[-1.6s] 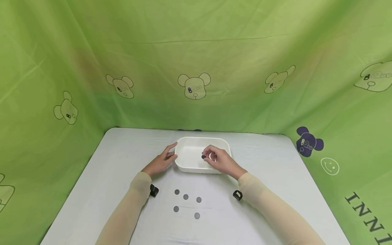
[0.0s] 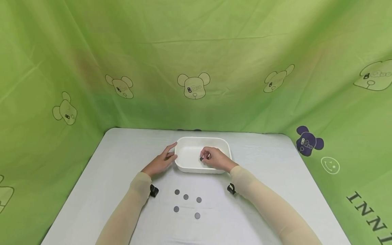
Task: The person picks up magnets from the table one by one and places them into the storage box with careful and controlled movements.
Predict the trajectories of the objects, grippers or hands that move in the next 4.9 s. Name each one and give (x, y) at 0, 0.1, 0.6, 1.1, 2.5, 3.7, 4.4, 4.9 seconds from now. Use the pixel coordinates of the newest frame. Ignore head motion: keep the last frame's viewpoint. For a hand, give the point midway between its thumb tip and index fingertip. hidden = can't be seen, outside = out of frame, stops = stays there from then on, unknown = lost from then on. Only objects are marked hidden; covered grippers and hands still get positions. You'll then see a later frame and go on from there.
right hand: (213, 160) (213, 161) (214, 162) (214, 162) (212, 154) (211, 169) (209, 186) (208, 195)

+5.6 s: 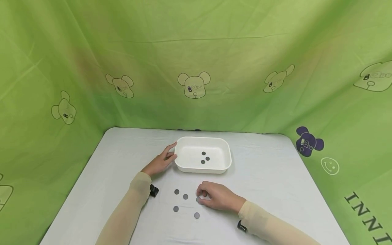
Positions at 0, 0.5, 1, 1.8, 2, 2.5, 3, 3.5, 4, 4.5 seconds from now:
small dark gray disc magnet: (198, 199) (199, 199) (199, 200) (198, 201) (198, 201) (198, 197) (198, 190) (198, 181) (199, 172) (200, 163)
right hand: (208, 198) (209, 199) (208, 201) (207, 202) (207, 203) (208, 198) (209, 191) (209, 183) (210, 174) (211, 165)

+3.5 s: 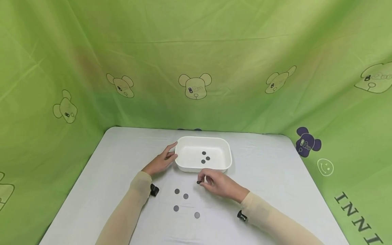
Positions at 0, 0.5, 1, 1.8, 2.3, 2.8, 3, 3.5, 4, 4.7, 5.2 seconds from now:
small dark gray disc magnet: (199, 182) (200, 172) (200, 164) (200, 155) (200, 154) (198, 155) (198, 156) (197, 158) stops
right hand: (210, 183) (211, 174) (212, 165) (211, 156) (211, 155) (210, 156) (210, 156) stops

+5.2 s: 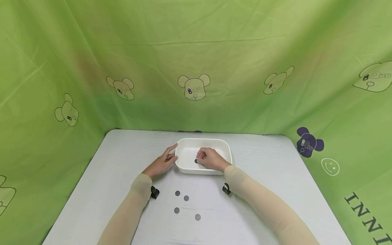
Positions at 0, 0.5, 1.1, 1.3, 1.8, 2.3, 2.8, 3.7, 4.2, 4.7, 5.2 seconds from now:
right hand: (208, 160) (212, 152) (228, 146) (234, 146) (238, 149) (238, 153) stops

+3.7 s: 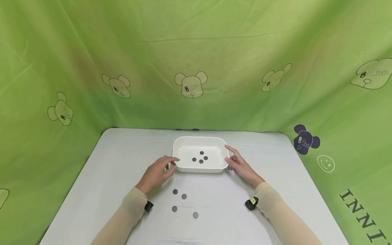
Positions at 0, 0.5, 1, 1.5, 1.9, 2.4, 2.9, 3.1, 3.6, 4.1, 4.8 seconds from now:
left hand: (188, 164) (185, 176) (183, 186) (184, 189) stops

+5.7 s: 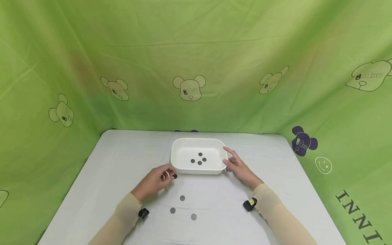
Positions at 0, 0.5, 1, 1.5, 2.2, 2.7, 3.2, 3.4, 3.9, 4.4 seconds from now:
small dark gray disc magnet: (175, 176) (181, 164) (187, 155) (191, 151) (195, 152) (196, 155) stops
left hand: (185, 176) (190, 165) (197, 155) (201, 152) (206, 152) (208, 154) stops

